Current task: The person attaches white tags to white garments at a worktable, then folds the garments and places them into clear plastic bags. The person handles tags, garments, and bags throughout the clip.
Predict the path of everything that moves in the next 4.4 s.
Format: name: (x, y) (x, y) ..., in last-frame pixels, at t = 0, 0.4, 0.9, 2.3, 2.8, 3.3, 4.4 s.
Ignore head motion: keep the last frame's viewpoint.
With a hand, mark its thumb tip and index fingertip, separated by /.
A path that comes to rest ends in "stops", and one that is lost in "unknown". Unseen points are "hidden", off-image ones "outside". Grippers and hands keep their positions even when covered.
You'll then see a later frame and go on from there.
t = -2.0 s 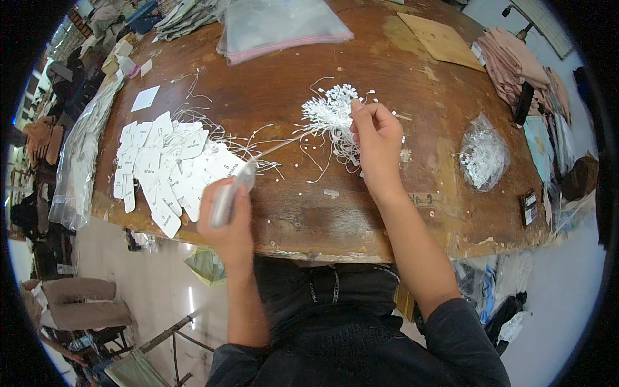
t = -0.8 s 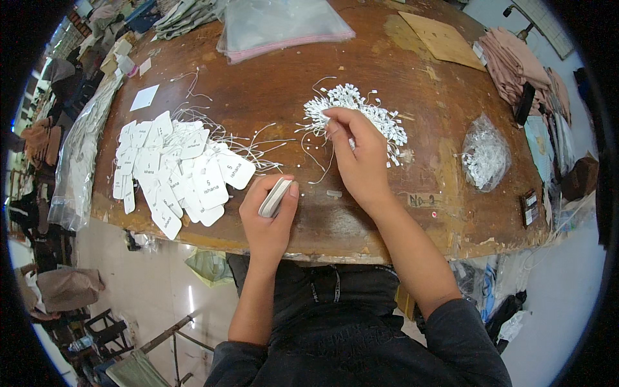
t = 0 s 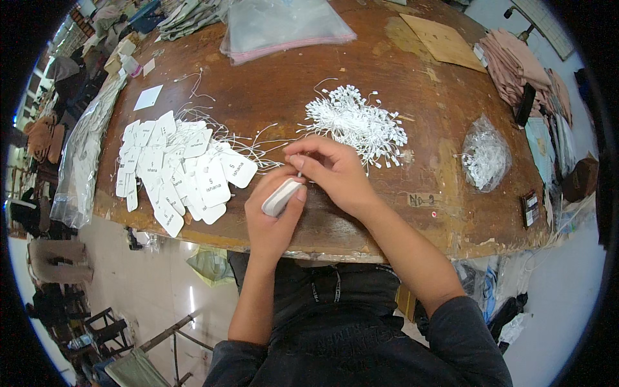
stack of white paper tags: (280, 197) (290, 203) (304, 209) (260, 193) (257, 196) (260, 197) (265, 206)
white printed hang tag: hidden hidden hidden (288, 192) (286, 184) (286, 182) (283, 175)
white tag string: (300, 170) (303, 156) (298, 168) (295, 163) (290, 166) (291, 166) (285, 169)
left hand: (302, 190)/(299, 181) (311, 200)/(309, 190) (320, 210)/(320, 198) (279, 182)/(280, 171) (283, 183)/(279, 173) (286, 183)/(281, 175) (283, 186)/(277, 178)
right hand: (298, 159)/(286, 152) (298, 165)/(292, 153) (306, 169)/(297, 152) (298, 157)/(297, 157) (295, 167)/(296, 164) (297, 167)/(300, 164) (293, 175)/(292, 171)

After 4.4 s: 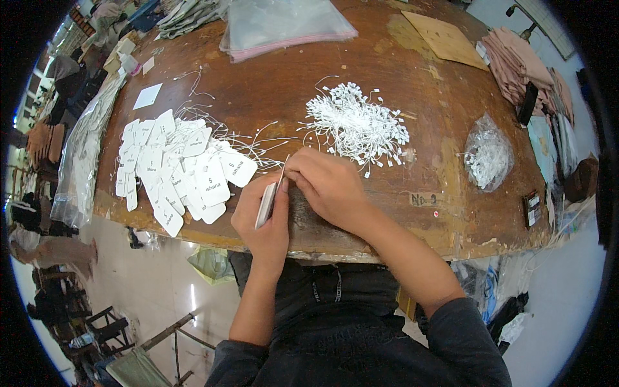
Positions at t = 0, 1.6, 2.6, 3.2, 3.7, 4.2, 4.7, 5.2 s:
stack of white paper tags: (265, 205) (247, 191) (270, 193) (287, 199) (241, 189) (271, 195) (240, 195) (273, 187)
white printed hang tag: (282, 174) (210, 185) stops
white tag string: hidden hidden (310, 144) (302, 161) (298, 151) (307, 153) (271, 175) (302, 152)
left hand: (283, 185)/(276, 177) (261, 178)/(255, 172) (290, 182)/(287, 173) (306, 193)/(305, 184) (261, 172)/(260, 166) (295, 187)/(291, 174) (255, 181)/(251, 167) (279, 176)/(283, 162)
right hand: (293, 174)/(292, 170) (340, 139)/(346, 136) (308, 164)/(307, 127) (309, 163)/(295, 137) (329, 135)/(322, 147) (317, 145)/(303, 144) (294, 170)/(291, 166) (307, 156)/(310, 153)

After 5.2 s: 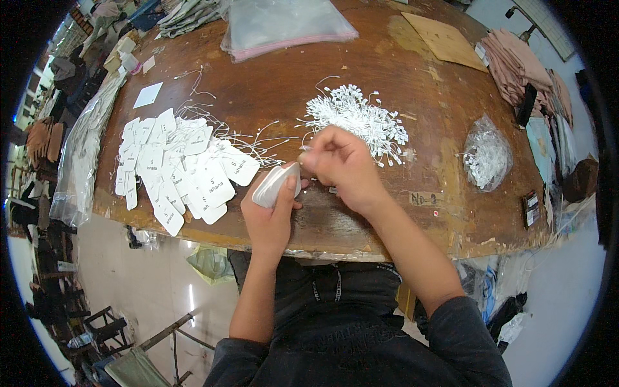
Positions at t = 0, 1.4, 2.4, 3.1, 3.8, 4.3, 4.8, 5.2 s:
stack of white paper tags: (274, 186) (261, 193) (226, 196) (270, 190) (284, 191) (287, 196) (278, 193) (257, 195)
white printed hang tag: hidden (285, 170) (258, 171) (236, 174) stops
white tag string: (304, 151) (292, 167) (292, 142) hidden hidden hidden hidden hidden
white tag string: hidden hidden hidden (335, 122) (397, 81) (296, 162) (311, 166) (282, 170)
left hand: (281, 175)/(284, 161) (287, 178)/(283, 171) (250, 182)/(239, 173) (287, 177)/(281, 171) (303, 182)/(300, 173) (309, 187)/(308, 179) (302, 184)/(300, 176) (274, 180)/(269, 163)
right hand: (309, 155)/(311, 153) (296, 171)/(298, 168) (355, 109)/(351, 126) (337, 126)/(336, 119) (350, 123)/(366, 93) (301, 163)/(294, 144) (324, 131)/(315, 126) (291, 166)/(286, 170)

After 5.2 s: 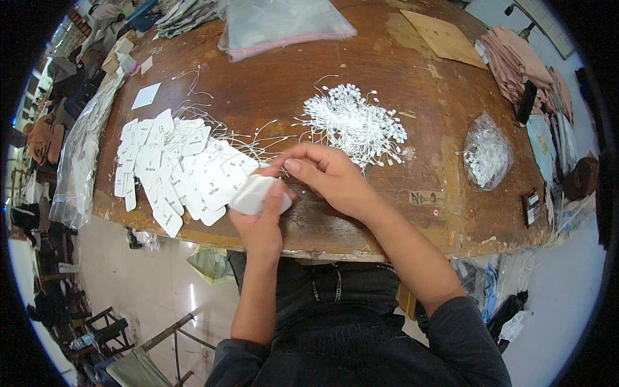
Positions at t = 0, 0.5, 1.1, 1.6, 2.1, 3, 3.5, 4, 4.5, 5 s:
stack of white paper tags: (255, 195) (268, 187) (256, 194) (259, 194) (284, 201) (189, 181) (227, 185) (286, 195) (283, 192) (269, 192)
white printed hang tag: hidden hidden (281, 168) (283, 170) (279, 161) (223, 176) (223, 178) stops
white tag string: (280, 170) (308, 155) (290, 161) (289, 165) (289, 167) (268, 152) hidden hidden hidden hidden
white tag string: hidden hidden hidden hidden hidden hidden hidden hidden (329, 124) (288, 167)
left hand: (272, 180)/(267, 163) (263, 175)/(266, 161) (277, 176)/(273, 167) (284, 178)/(279, 169) (289, 184)/(285, 171) (216, 172)/(201, 164) (245, 170)/(235, 164) (302, 182)/(297, 173) (299, 181)/(294, 173) (289, 176)/(284, 160)
right hand: (289, 166)/(284, 170) (327, 141)/(335, 148) (292, 166)/(295, 163) (293, 171)/(296, 165) (293, 164)/(293, 164) (342, 117)/(351, 119) (336, 138)/(338, 132) (339, 139)/(343, 137) (332, 127)/(338, 123) (293, 167)/(291, 152)

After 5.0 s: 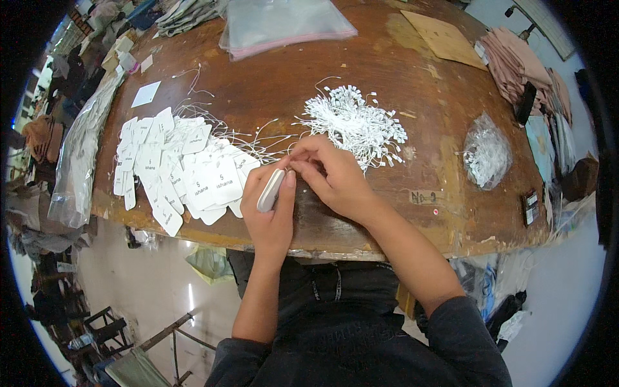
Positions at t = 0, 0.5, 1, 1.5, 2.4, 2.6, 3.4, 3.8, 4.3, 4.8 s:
stack of white paper tags: (270, 191) (264, 191) (280, 191) (301, 195) (262, 191) (260, 191) (260, 194) (276, 198) (285, 220) (178, 179)
white printed hang tag: hidden hidden hidden hidden (292, 179) (292, 174) (283, 170) (289, 163) (299, 177) (229, 175)
white tag string: (289, 165) (289, 169) (300, 156) (303, 163) (290, 161) (296, 156) (291, 166) (291, 165) (321, 153) (268, 152)
left hand: (291, 175)/(285, 159) (281, 174)/(282, 171) (297, 178)/(298, 174) (317, 186)/(317, 177) (286, 174)/(284, 168) (284, 175)/(281, 169) (283, 177)/(277, 170) (289, 181)/(285, 169) (293, 197)/(286, 187) (194, 161)/(180, 158)
right hand: (295, 166)/(292, 151) (293, 169)/(288, 154) (311, 149)/(297, 147) (313, 148)/(296, 143) (295, 165)/(298, 162) (299, 160)/(300, 159) (295, 169)/(296, 166) (296, 164)/(297, 164) (338, 121)/(340, 140) (333, 139)/(340, 133)

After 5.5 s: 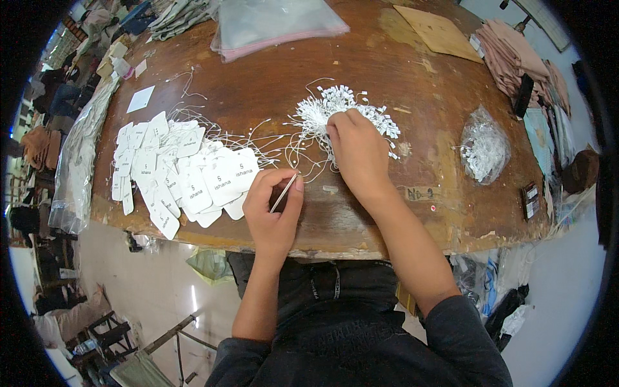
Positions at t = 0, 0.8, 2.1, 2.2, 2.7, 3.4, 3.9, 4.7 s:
stack of white paper tags: (282, 193) (275, 192) (269, 187) (263, 190) (256, 196) (268, 201) (303, 205) (195, 185)
white printed hang tag: hidden hidden hidden hidden (280, 179) (280, 166) (278, 163) (243, 171)
white tag string: hidden (290, 167) (297, 154) (282, 166) (284, 164) (283, 169) (284, 168) (270, 149)
left hand: (297, 181)/(293, 173) (290, 180)/(283, 173) (271, 176)/(281, 170) (278, 176)/(280, 169) (275, 180)/(272, 172) (280, 180)/(275, 172) (291, 196)/(294, 180) (208, 170)/(191, 163)
right hand: (332, 127)/(337, 124) (292, 162)/(280, 164) (309, 142)/(307, 138) (289, 166)/(289, 163) (288, 166)/(290, 163) (288, 170)/(289, 167) (285, 163)/(294, 174) (337, 122)/(344, 128)

